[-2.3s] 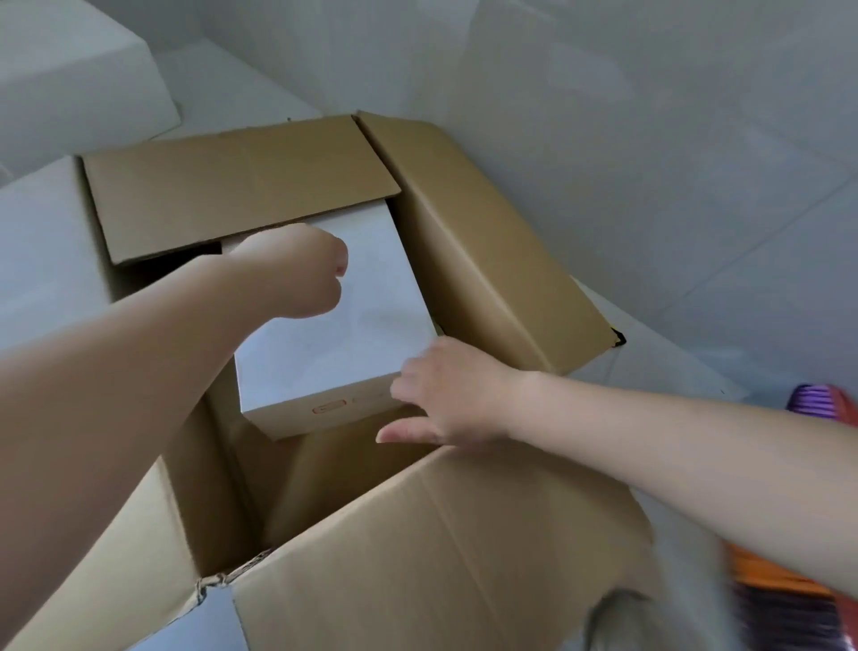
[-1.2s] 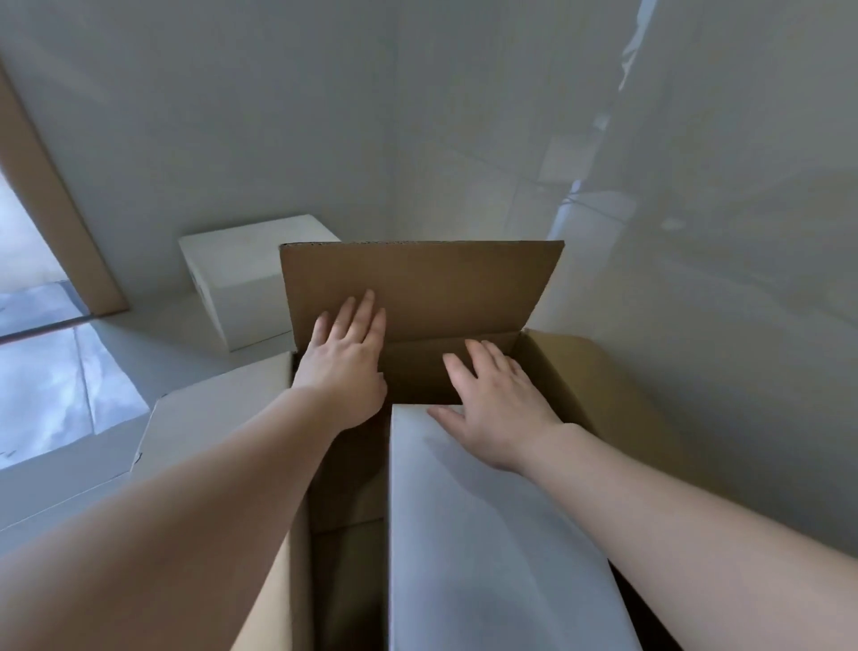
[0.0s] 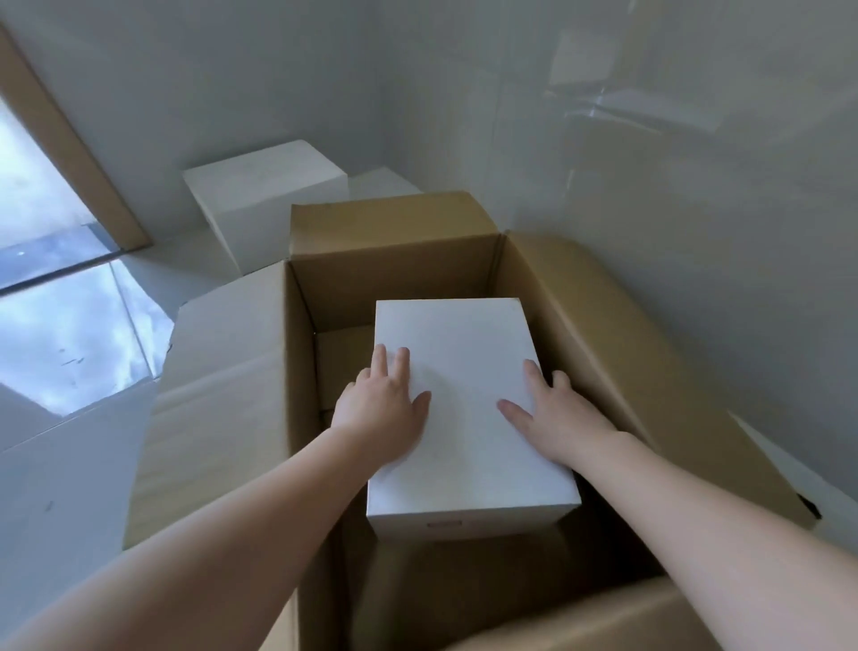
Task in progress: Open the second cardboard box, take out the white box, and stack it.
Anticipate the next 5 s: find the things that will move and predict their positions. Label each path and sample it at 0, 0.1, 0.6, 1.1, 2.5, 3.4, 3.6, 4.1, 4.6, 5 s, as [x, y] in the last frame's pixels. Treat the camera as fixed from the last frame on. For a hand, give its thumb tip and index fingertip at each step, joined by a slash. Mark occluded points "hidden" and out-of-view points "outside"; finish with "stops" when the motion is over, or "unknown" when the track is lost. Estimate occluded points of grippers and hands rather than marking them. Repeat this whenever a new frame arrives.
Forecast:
white box with red and gray labels: [463, 416] [460, 417] [461, 413] [461, 363] hidden outside outside [272, 56] [273, 148] [277, 154]
left hand: [426, 384]/[405, 344] [422, 392]/[399, 352] [432, 391]/[385, 346] [426, 326]/[356, 259] unknown
right hand: [501, 397]/[526, 358] [500, 398]/[529, 356] [485, 394]/[527, 357] [489, 339]/[549, 280] unknown

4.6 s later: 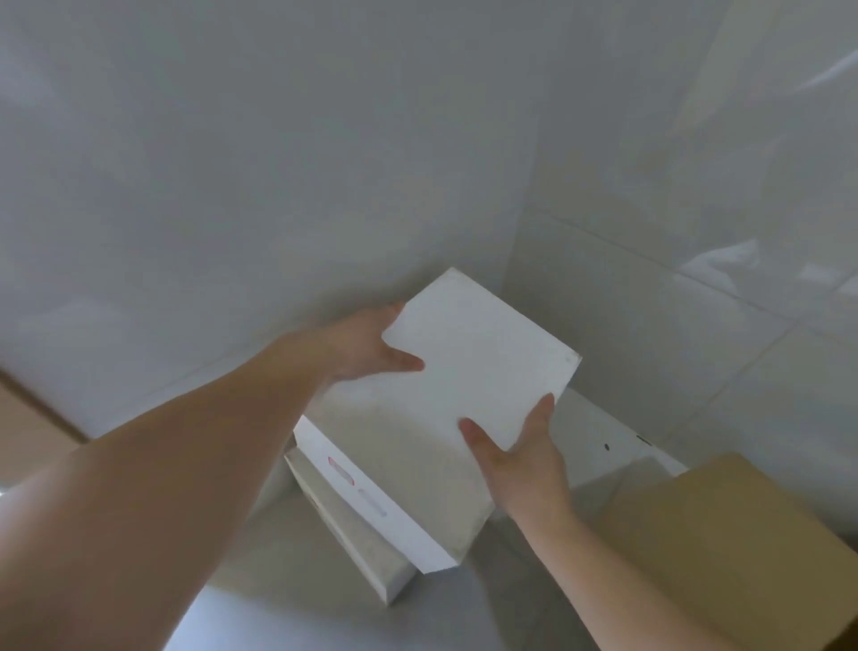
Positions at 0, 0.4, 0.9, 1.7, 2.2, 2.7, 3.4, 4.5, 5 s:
white box with red and gray labels: [436, 416] [436, 418] [427, 415] [492, 349] [505, 325] [494, 316] stops
white box with marked red labels: [369, 537] [369, 537] [374, 537] [439, 432] [445, 406] [469, 414] [473, 401] [489, 400] [489, 400]
left hand: [426, 362]/[417, 311] [375, 370]/[354, 340] [367, 530]/[347, 501] [509, 469]/[416, 427] [523, 429]/[441, 396] [516, 429]/[440, 391] [515, 427]/[445, 393] [494, 455]/[457, 419] [831, 503]/[725, 434]
right hand: [464, 421]/[553, 389] [480, 401]/[525, 359] [447, 417]/[481, 359] [486, 377]/[543, 341] [511, 391]/[546, 312] [597, 342]/[577, 358] [607, 294]/[562, 308] [563, 385]/[565, 332] outside

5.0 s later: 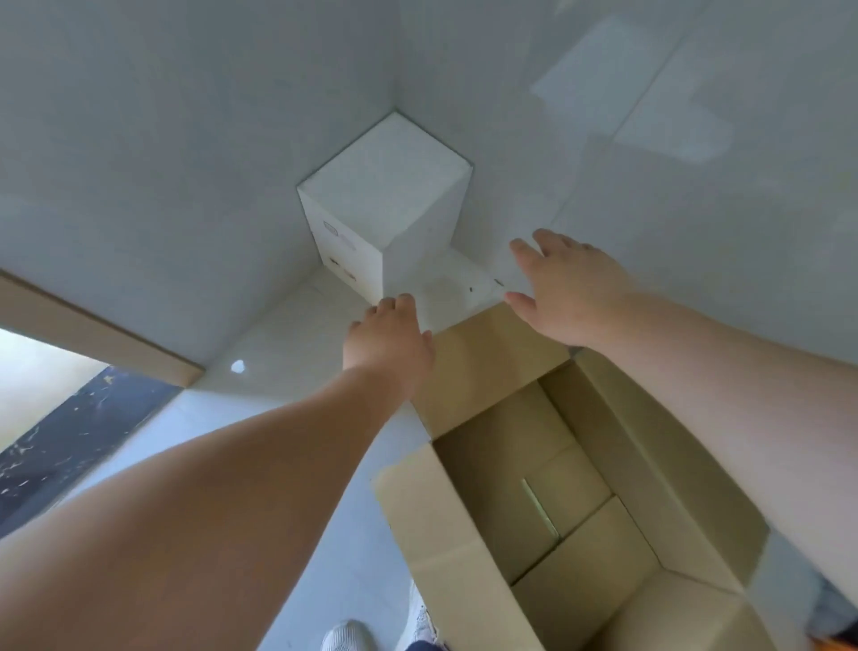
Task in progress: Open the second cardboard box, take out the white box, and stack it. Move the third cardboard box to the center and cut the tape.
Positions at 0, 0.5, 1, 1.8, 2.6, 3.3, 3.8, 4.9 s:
large brown cardboard box: [570, 517] [570, 517] [570, 517] [567, 507] [645, 568] [678, 586] outside [586, 650]
left hand: [423, 324]/[406, 299] [493, 421]/[477, 395] [633, 522]/[615, 494] [705, 530]/[714, 502] [824, 593]/[848, 557] [853, 546]/outside outside outside
right hand: [501, 286]/[508, 231] [592, 401]/[597, 348] [710, 535]/[715, 482] [711, 592]/[733, 582] outside/[760, 631] outside outside outside/[633, 647]

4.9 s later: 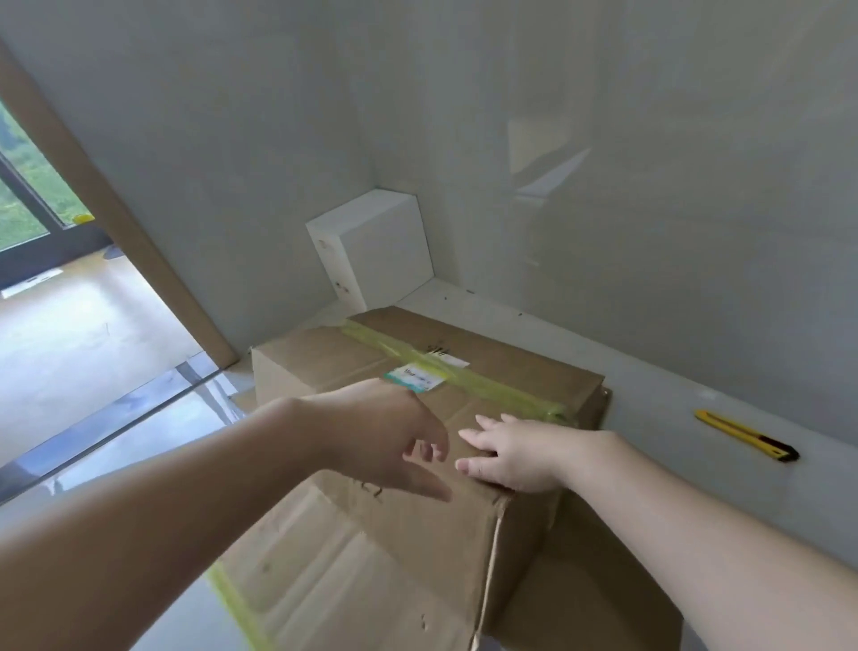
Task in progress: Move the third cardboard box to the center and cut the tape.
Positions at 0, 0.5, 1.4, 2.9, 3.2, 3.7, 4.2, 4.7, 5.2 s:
large brown cardboard box: [422, 450] [417, 473] [426, 449] [470, 445] stops
yellow utility knife: [747, 436] [747, 436] [747, 436] [757, 434] [736, 433] [760, 447] [745, 444] [693, 344] [621, 342]
left hand: [453, 497]/[449, 457] [435, 404]/[438, 391] [355, 366]/[331, 359] [732, 388]/[708, 358] [716, 385]/[693, 356] [672, 383]/[657, 354] [651, 389]/[641, 365] [643, 352]/[637, 344] [617, 321]/[636, 337]
right hand: [457, 464]/[460, 426] [480, 508]/[487, 458] [450, 437]/[490, 399] [800, 447]/[797, 426] [789, 456]/[765, 427] [775, 468]/[765, 463] [768, 463]/[777, 457] [701, 376]/[696, 368] [640, 353]/[638, 380]

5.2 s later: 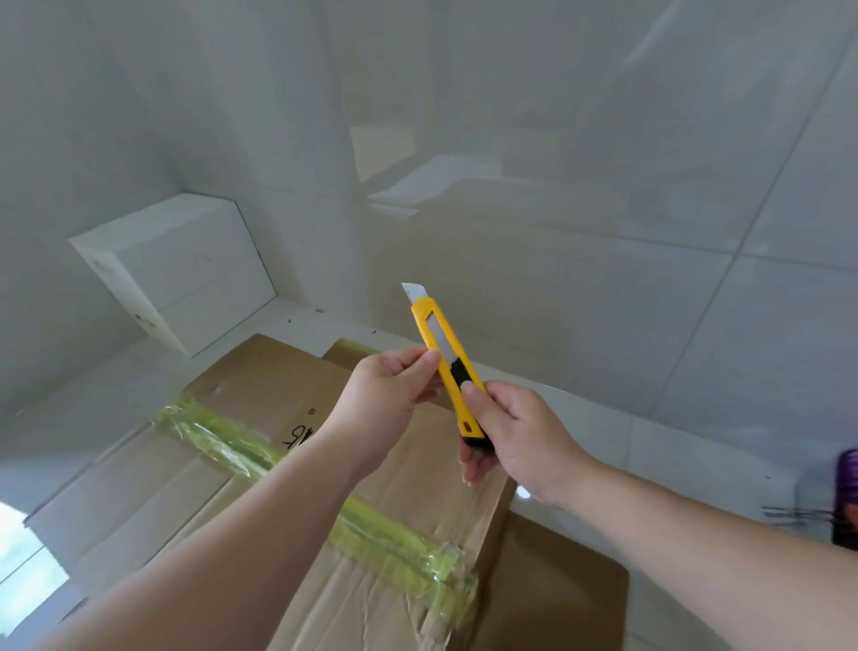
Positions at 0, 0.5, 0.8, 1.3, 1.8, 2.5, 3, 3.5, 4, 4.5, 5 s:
large brown cardboard box: [308, 510] [308, 510] [308, 510] [299, 508] [292, 519] [284, 540] stops
yellow utility knife: [452, 369] [438, 422] [569, 533] [545, 583] [543, 604] outside outside outside outside outside outside
left hand: [435, 351]/[458, 368] [456, 399]/[475, 432] [484, 523]/[493, 502] [434, 600]/[436, 519] [411, 600]/[416, 534] [402, 586]/[411, 525] [395, 581]/[409, 527] [393, 591]/[410, 536] [393, 586]/[408, 532] [377, 596]/[386, 534] [378, 597]/[384, 531]
right hand: [463, 388]/[463, 424] [462, 413]/[449, 444] [581, 512]/[564, 496] [541, 550]/[533, 510] [535, 570]/[532, 521] [524, 630]/[506, 572] outside/[503, 607] outside/[507, 619] outside/[508, 617] outside outside

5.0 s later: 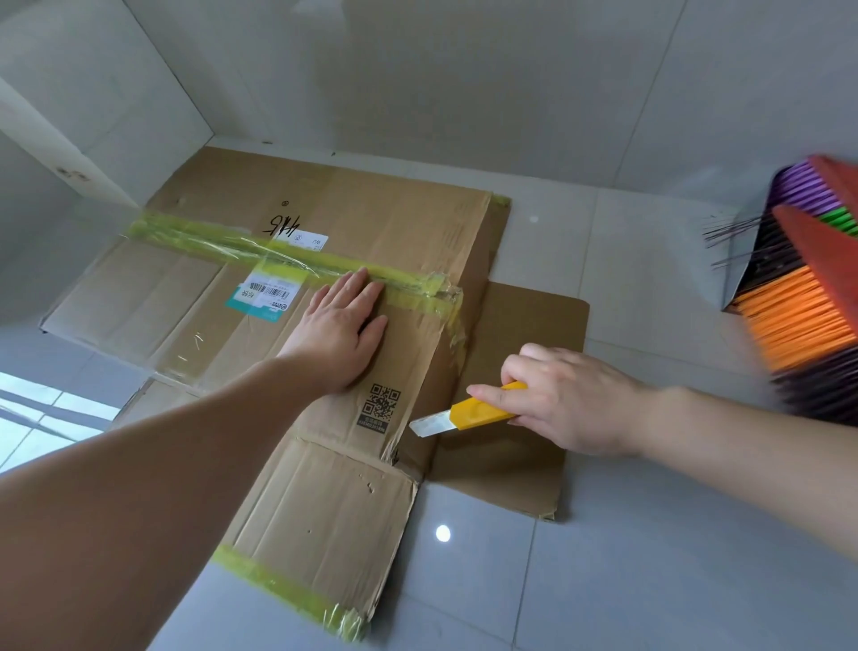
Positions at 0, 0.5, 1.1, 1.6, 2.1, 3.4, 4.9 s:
yellow utility knife: [493, 405] [493, 399] [497, 392] [499, 394] [492, 359] [493, 336] [513, 286]
left hand: [383, 311]/[378, 271] [384, 310]/[378, 270] [446, 349]/[395, 355] [424, 345]/[400, 354] [399, 302]/[373, 311] [432, 332]/[413, 347] [438, 334]/[418, 351]
right hand: [512, 420]/[475, 391] [507, 409]/[472, 378] [512, 407]/[482, 371] [516, 412]/[487, 372] [492, 383]/[483, 340] [494, 350]/[489, 305] [516, 291]/[514, 258]

